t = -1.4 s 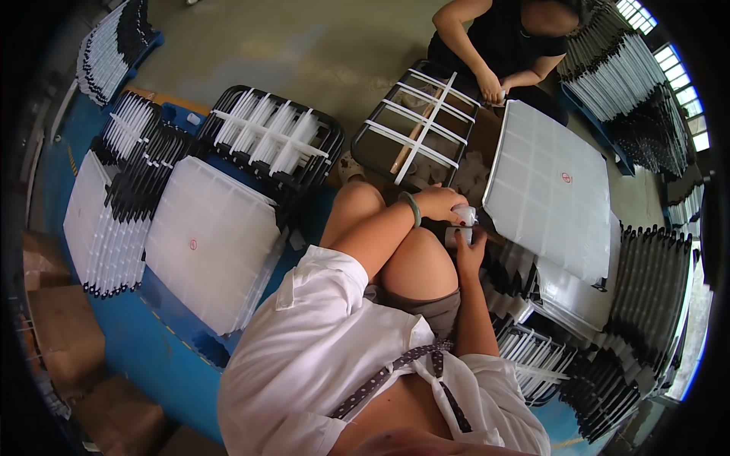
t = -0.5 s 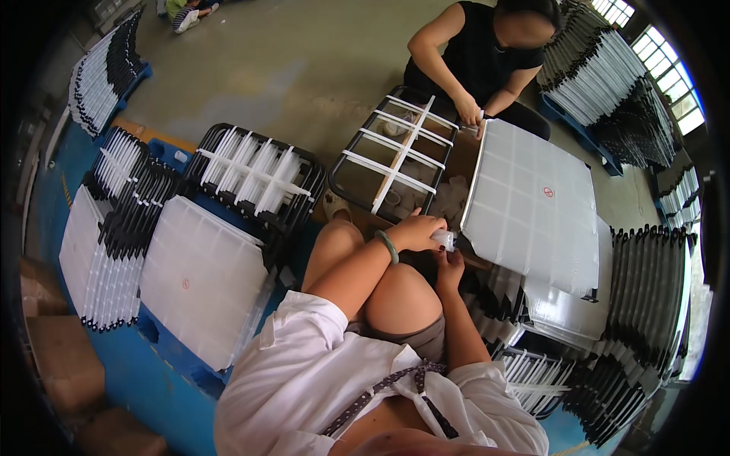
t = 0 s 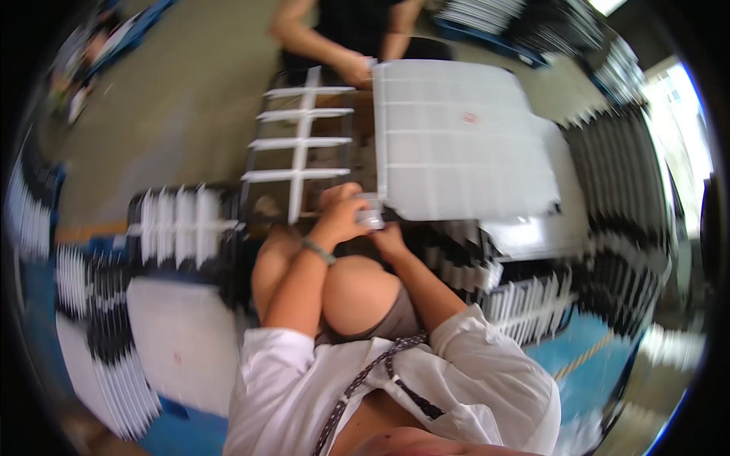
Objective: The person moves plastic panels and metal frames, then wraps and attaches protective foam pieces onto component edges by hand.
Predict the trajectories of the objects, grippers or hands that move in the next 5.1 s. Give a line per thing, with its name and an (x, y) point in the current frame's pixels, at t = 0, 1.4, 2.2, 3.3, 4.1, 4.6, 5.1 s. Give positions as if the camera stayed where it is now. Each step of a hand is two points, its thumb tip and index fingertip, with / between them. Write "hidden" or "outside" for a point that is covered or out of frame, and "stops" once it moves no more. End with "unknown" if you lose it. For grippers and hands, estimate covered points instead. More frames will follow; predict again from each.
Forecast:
roll of clear tape: (368, 212) (355, 218) (348, 239) (345, 231) (366, 242) stops
white foam sleeve: hidden (369, 224) (361, 217) (360, 210) (357, 209) (357, 209) (365, 214)
left hand: (365, 229)/(365, 211) (357, 238)/(359, 207) (346, 256)/(351, 234) (349, 247)/(347, 220) (364, 258)/(366, 226) (353, 247)/(360, 229) (365, 227)/(370, 200)
right hand: (365, 229)/(366, 215) (357, 234)/(363, 213) (356, 223)/(361, 226) (355, 218)/(364, 216) (365, 242)/(368, 214) (359, 242)/(368, 207) (366, 238)/(374, 218)

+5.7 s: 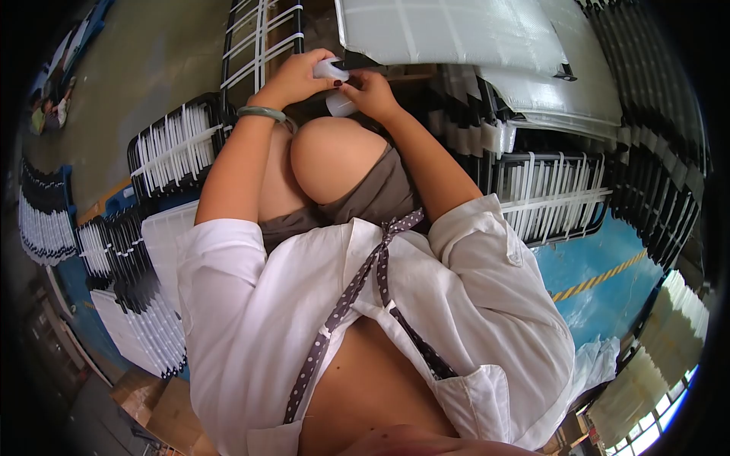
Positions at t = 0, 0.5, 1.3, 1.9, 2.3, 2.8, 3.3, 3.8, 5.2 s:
roll of clear tape: (341, 104) (355, 86) (329, 63) (328, 59) (321, 70) (310, 90) (311, 99) (296, 96) (213, 153)
white foam sleeve: (330, 71) (333, 75) (332, 82) (326, 85) (331, 91) (335, 92) (337, 95) (331, 95) (322, 90)
left hand: (336, 83)/(333, 62) (338, 85)/(337, 66) (323, 72)/(325, 56) (337, 68)/(337, 52) (311, 88)/(319, 59) (313, 107)/(314, 83) (313, 119)/(320, 94) (303, 113)/(306, 96) (197, 154)/(199, 134)
right hand: (338, 88)/(343, 78) (348, 95)/(358, 77) (344, 73)/(346, 60) (344, 78)/(345, 62) (344, 89)/(341, 86) (342, 77)/(340, 86) (341, 80)/(344, 93) (341, 80)/(341, 88) (352, 109)/(347, 106)

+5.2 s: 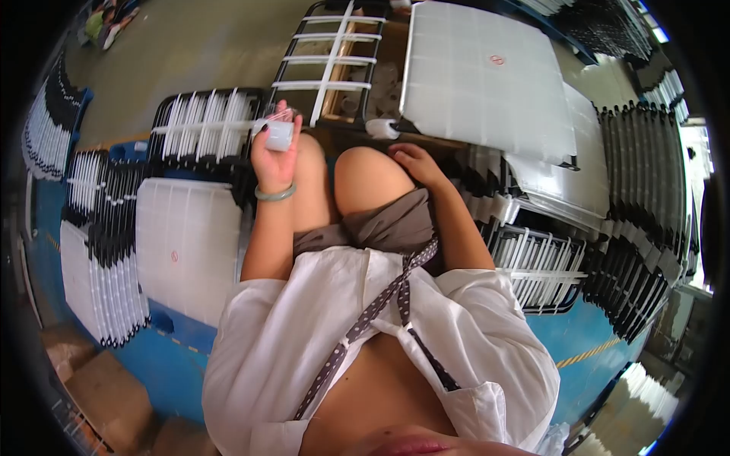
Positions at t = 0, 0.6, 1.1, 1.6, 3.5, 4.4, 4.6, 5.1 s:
roll of clear tape: (278, 136) (280, 135) (292, 142) (304, 139) (307, 138) (297, 141) (293, 139) (317, 169)
left hand: (265, 129)/(273, 113) (269, 128)/(275, 114) (281, 134)/(290, 115) (294, 132)/(299, 114) (301, 129)/(304, 114) (284, 133)/(294, 115) (281, 130)/(291, 111) (318, 179)/(335, 153)
right hand: (395, 153)/(391, 149) (372, 180)/(380, 144) (367, 167)/(376, 135) (369, 163)/(382, 132) unknown

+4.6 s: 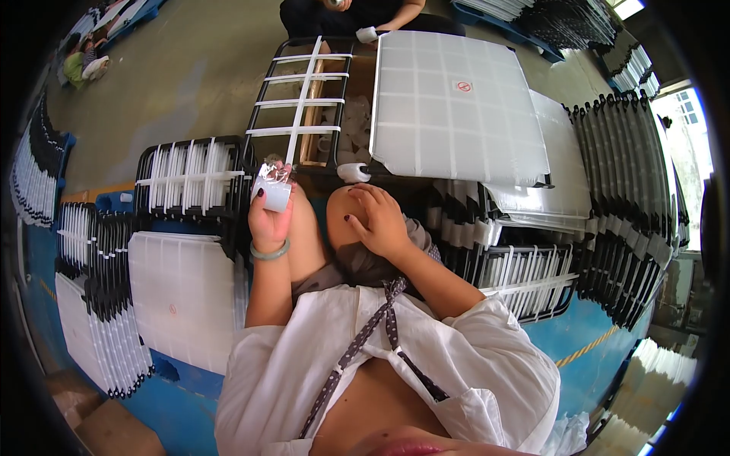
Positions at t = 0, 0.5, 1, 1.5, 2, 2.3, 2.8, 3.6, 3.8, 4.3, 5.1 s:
black folding frame with white panel and straps: (443, 106) (443, 106) (450, 107) (496, 103) (613, 132) (571, 28) hidden (660, 75) (658, 63) (516, 75) (547, 193)
roll of clear tape: (273, 195) (299, 225) (376, 277) stops
white foam sleeve: (352, 172) (352, 172) (357, 167) (362, 172) (497, 268) (490, 207) (575, 128) (666, 170) (695, 212) (526, 202) (487, 248)
left hand: (260, 193)/(268, 171) (301, 241)/(314, 212) (368, 113)/(362, 103) (391, 87)/(395, 82) (533, 74)/(537, 49) (568, 37)/(565, 22) (642, 123)/(607, 55) (536, 364)/(574, 291) (434, 309)/(445, 296) (399, 209)/(406, 194) (352, 242)/(359, 233)
right hand: (352, 216)/(355, 192) (432, 181)/(436, 179) (444, 157)/(450, 148) (472, 172)/(481, 151) (629, 242)/(636, 212) (681, 246)/(687, 246) (569, 183)/(564, 146) unknown

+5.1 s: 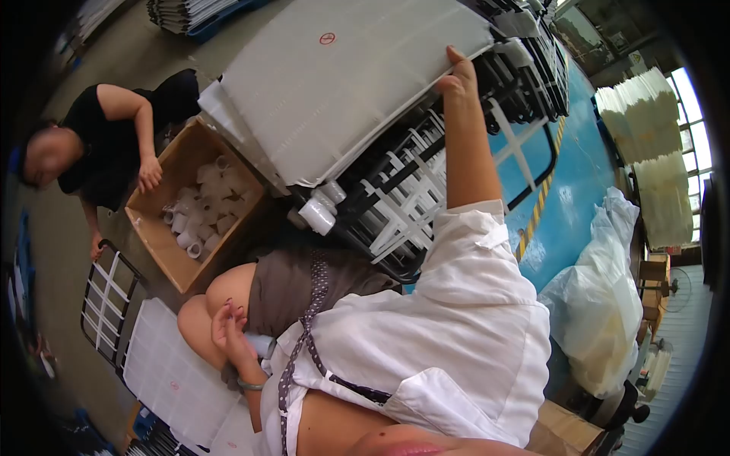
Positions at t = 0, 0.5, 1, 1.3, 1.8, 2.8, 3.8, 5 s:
black folding frame with white panel and straps: (348, 91) (343, 105) (342, 109) (349, 93) (345, 96) (339, 95) (364, 93) (364, 93)
white foam sleeve: (318, 213) (347, 213) (346, 210) (366, 193) (372, 184) (342, 176) stops
black folding frame with white panel and straps: (171, 365) (171, 365) (171, 365) (171, 365) (171, 365) hidden (179, 168) (208, 124)
left hand: (233, 316)/(231, 305) (246, 322)/(245, 312) (304, 181)/(304, 178) (338, 158)/(324, 149) (290, 183)/(276, 167) (326, 221)/(309, 194) (301, 294)/(301, 289) (303, 273)/(305, 264)
right hand: (462, 41)/(455, 36) (449, 83)/(459, 79) (417, 155)/(431, 164) (435, 138)/(440, 146) (432, 138)/(438, 143) (423, 136)/(436, 141) (169, 207)/(162, 192) (172, 193)/(178, 194)

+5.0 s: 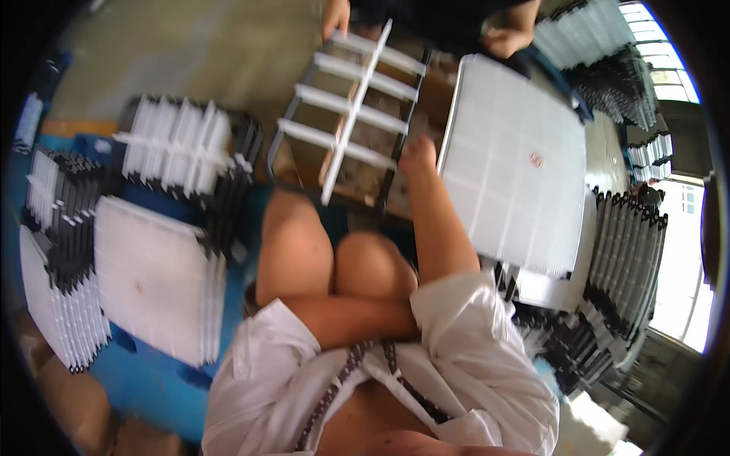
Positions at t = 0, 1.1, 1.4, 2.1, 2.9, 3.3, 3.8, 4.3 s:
white foam sleeve: hidden (412, 237) (406, 183) (398, 221) (399, 224) (403, 224) (404, 226) (402, 237)
left hand: (433, 328)/(435, 321) (418, 233)/(431, 220) (403, 184)/(385, 173) (411, 222)/(409, 203) (406, 228)/(412, 210) (417, 222)/(414, 214) (408, 227)/(414, 213) (408, 224)/(409, 219)
right hand: (418, 135)/(411, 135) (435, 226)/(415, 221) (404, 229)/(400, 229) (389, 228)/(390, 217) (390, 224)/(388, 217) (402, 218)/(397, 214) (393, 226)/(391, 226) (395, 239)/(392, 241)

